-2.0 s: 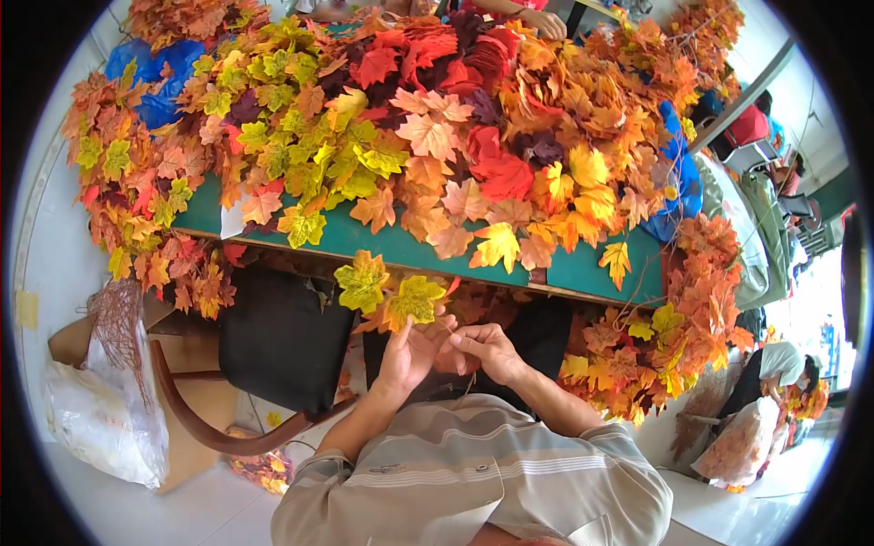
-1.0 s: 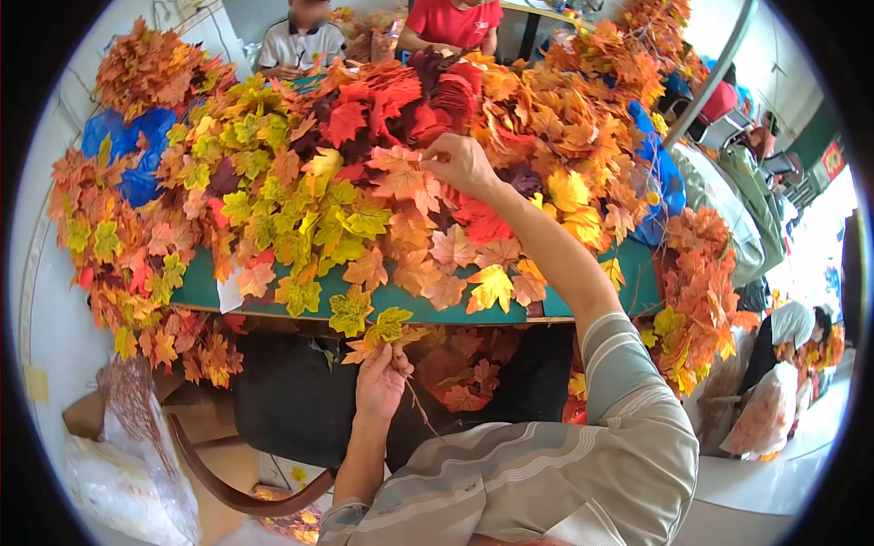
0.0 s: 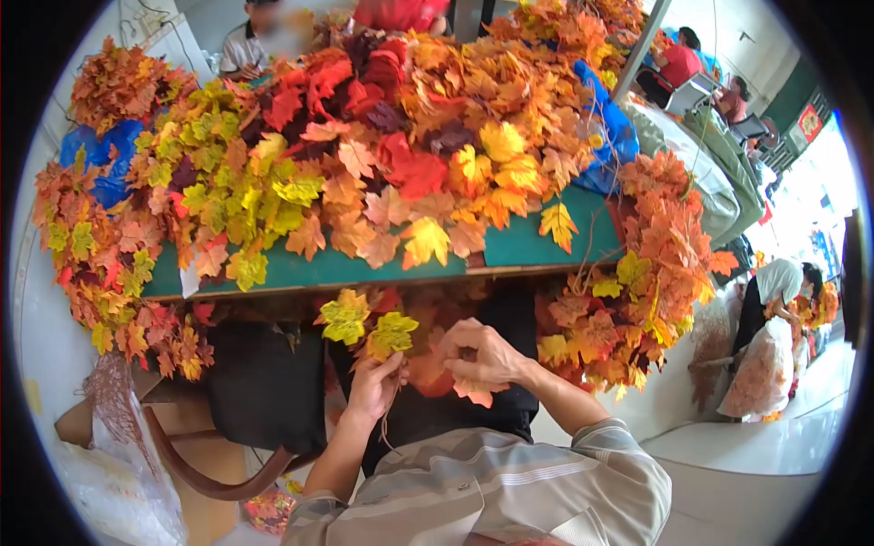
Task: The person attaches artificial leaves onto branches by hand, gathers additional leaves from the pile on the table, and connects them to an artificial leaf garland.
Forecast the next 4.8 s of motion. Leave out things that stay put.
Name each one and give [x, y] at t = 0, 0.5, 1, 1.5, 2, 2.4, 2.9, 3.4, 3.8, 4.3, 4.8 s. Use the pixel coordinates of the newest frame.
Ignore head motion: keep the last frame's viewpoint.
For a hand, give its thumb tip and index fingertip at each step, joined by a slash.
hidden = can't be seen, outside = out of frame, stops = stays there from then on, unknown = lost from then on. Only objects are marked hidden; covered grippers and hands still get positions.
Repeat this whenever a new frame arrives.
artificial maple leaf garland branch: [373, 337] [387, 335] [389, 337] [393, 339] [393, 337] [392, 338] [392, 341] [386, 347] [392, 350] [404, 332] [381, 346]
salmon maple leaf sprig: [471, 385] [446, 400] [448, 399] [452, 398] [450, 397] [448, 398] [447, 401] [438, 398] [442, 404] [444, 390] [393, 345]
left hand: [393, 353]/[396, 348] [408, 360]/[414, 360] [416, 371]/[422, 366] [422, 370]/[427, 366] [422, 370]/[427, 366] [420, 371]/[427, 366] [422, 374]/[428, 369] [420, 380]/[424, 374] [429, 383]/[429, 368] [436, 373]/[437, 363] [382, 372]/[391, 365]
right hand: [453, 366]/[455, 357] [433, 381]/[436, 377] [434, 379]/[433, 376] [438, 378]/[437, 375] [436, 377]/[436, 375] [437, 376]/[436, 375] [436, 380]/[434, 377] [433, 379]/[434, 378] [436, 379]/[439, 381] [438, 364]/[443, 365] [413, 255]/[417, 250]

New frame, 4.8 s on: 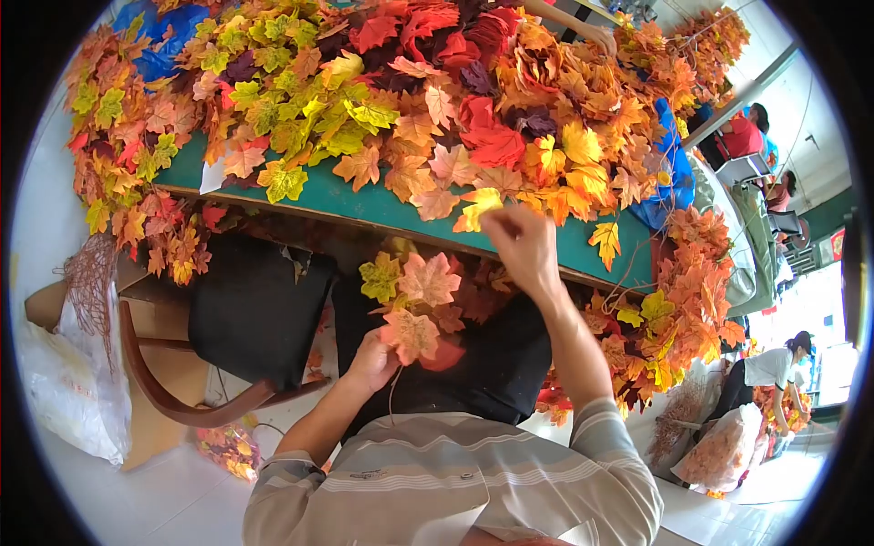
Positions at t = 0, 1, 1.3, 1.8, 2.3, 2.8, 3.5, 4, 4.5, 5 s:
artificial maple leaf garland branch: [407, 303] [399, 304] [393, 296] [400, 290] [406, 299] [414, 305] [431, 302] stops
salmon maple leaf sprig: [421, 306] [413, 306] [404, 295] [432, 270] [423, 291] [413, 303] [445, 301] [441, 284] [434, 292] [440, 296]
dusty pink maple leaf sprig: [453, 167] [453, 169] [473, 160] [423, 349] [454, 355] [443, 338] [476, 356] [469, 373] stops
left hand: [400, 331]/[411, 325] [392, 325]/[408, 319] [388, 316]/[404, 309] [417, 317]/[423, 309] [406, 317]/[418, 314] [434, 337]/[439, 329] [437, 333]/[440, 314] [443, 329]/[443, 301] [439, 332]/[443, 327] [442, 338]/[443, 326]
right hand: [487, 219]/[489, 216] [469, 160]/[470, 168] [489, 155]/[491, 148] [410, 330]/[408, 317] [445, 339]/[446, 333] [434, 312]/[434, 306] [474, 333]/[471, 323] [462, 350]/[460, 349] stops

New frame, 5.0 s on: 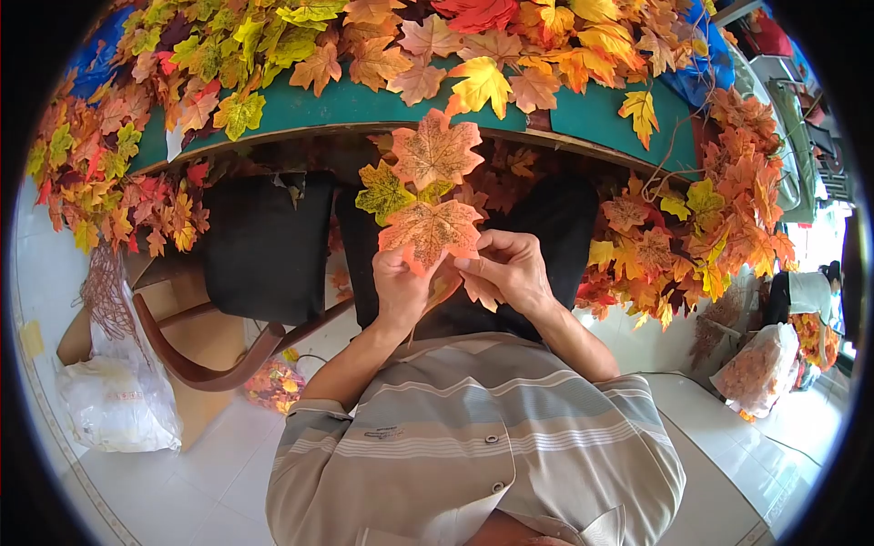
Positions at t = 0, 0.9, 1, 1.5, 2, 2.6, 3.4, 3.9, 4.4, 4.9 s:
artificial maple leaf garland branch: [421, 198] [426, 199] [430, 197] [418, 211] [414, 205] [404, 201] [397, 204] [389, 189] [402, 185] [405, 191]
salmon maple leaf sprig: [433, 194] [439, 197] [443, 196] [430, 213] [432, 198] [417, 180] [404, 179] [406, 168] [425, 181] [426, 188]
dusty pink maple leaf sprig: [471, 288] [461, 277] [460, 277] [462, 283] [444, 264] [423, 249] [424, 246] [429, 233] hidden hidden
salmon maple leaf sprig: outside outside outside outside outside outside outside [537, 245] [465, 279] [463, 281]
left hand: [443, 247]/[442, 232] [437, 241]/[439, 223] [437, 239]/[440, 224] [427, 235]/[451, 224] [431, 264]/[437, 256] [409, 247]/[417, 240] [406, 241]/[409, 237] [411, 221]/[418, 218] [426, 225]/[420, 224] [433, 233]/[428, 229]
right hand: [459, 259]/[462, 261] [452, 244]/[455, 251] [452, 242]/[455, 249] [453, 249]/[448, 247] [449, 232]/[450, 228] outside outside [504, 210]/[506, 206] [446, 254]/[451, 248] [444, 255]/[447, 247]

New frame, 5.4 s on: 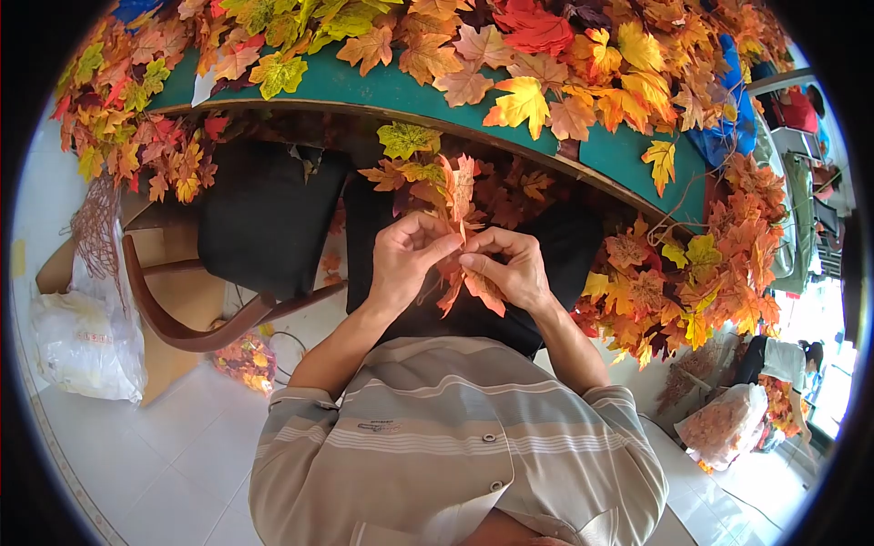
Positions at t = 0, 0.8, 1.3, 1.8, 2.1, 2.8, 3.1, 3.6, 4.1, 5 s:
artificial maple leaf garland branch: [437, 191] [444, 194] [454, 196] [463, 199] [469, 202] [549, 198] [613, 295] [744, 334] [739, 287] [721, 282]
salmon maple leaf sprig: [457, 191] [463, 200] [475, 207] [482, 221] [493, 216] hidden hidden hidden hidden hidden
salmon maple leaf sprig: [472, 287] [473, 289] [483, 291] [480, 298] [472, 272] [566, 213] [642, 352] [795, 336] hidden hidden
left hand: [457, 240]/[450, 236] [463, 249]/[454, 248] [477, 252]/[466, 253] [469, 263]/[461, 264] [469, 231]/[475, 230] [556, 197]/[560, 194] [562, 228]/[565, 204] [590, 268]/[603, 243] [574, 253]/[579, 237] [580, 251]/[584, 239]
right hand: [465, 259]/[465, 255] [467, 261]/[467, 256] [478, 263]/[479, 261] [473, 269]/[473, 270] [490, 253]/[497, 237] [588, 226]/[592, 218] [658, 329]/[663, 322] [798, 355]/[802, 351] [796, 285]/[798, 282] [771, 289]/[770, 284]

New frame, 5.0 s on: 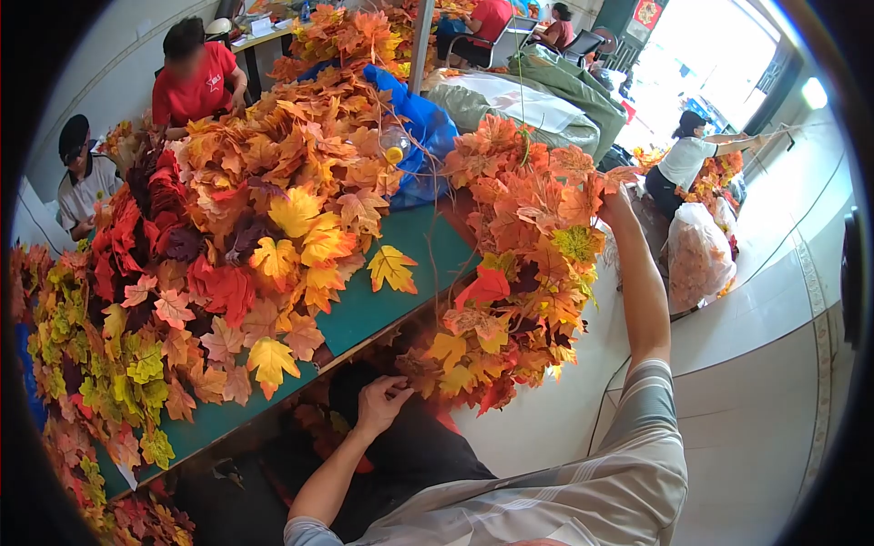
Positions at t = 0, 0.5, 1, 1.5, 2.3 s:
left hand: [410, 392]/[405, 380] [410, 390]/[404, 379] [409, 390]/[404, 379] [428, 366]/[421, 353] [473, 219]/[440, 180]
right hand: [587, 184]/[584, 182] [581, 184]/[581, 176] [588, 202]/[586, 201] [622, 212]/[627, 189] unknown

